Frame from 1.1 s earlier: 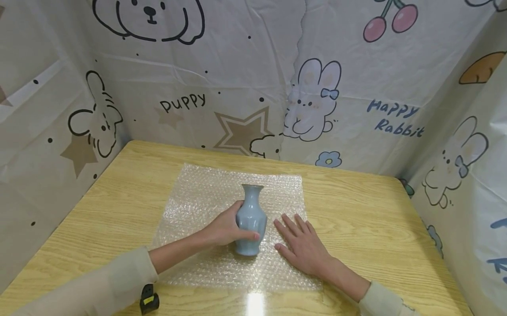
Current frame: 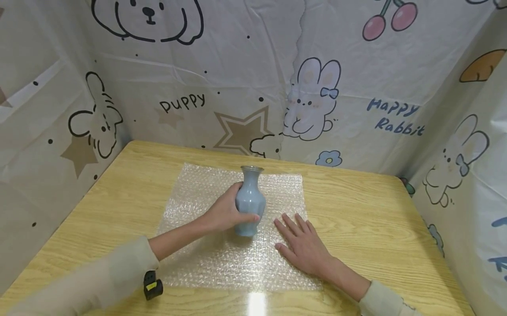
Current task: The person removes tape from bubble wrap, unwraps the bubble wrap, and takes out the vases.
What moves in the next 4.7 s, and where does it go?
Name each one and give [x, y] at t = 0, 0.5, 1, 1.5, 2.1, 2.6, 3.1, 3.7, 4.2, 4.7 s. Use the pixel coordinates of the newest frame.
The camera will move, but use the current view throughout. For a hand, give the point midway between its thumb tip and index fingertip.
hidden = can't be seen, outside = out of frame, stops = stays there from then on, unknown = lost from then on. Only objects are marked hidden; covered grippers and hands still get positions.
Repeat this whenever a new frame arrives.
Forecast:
light blue ceramic vase: [250, 203] [245, 171] [242, 162] [240, 159] [240, 156] [238, 152] [234, 150] [230, 149] stops
left hand: [248, 197] [244, 168] [239, 160] [238, 159] [236, 155] [234, 151] [231, 149] [226, 147] stops

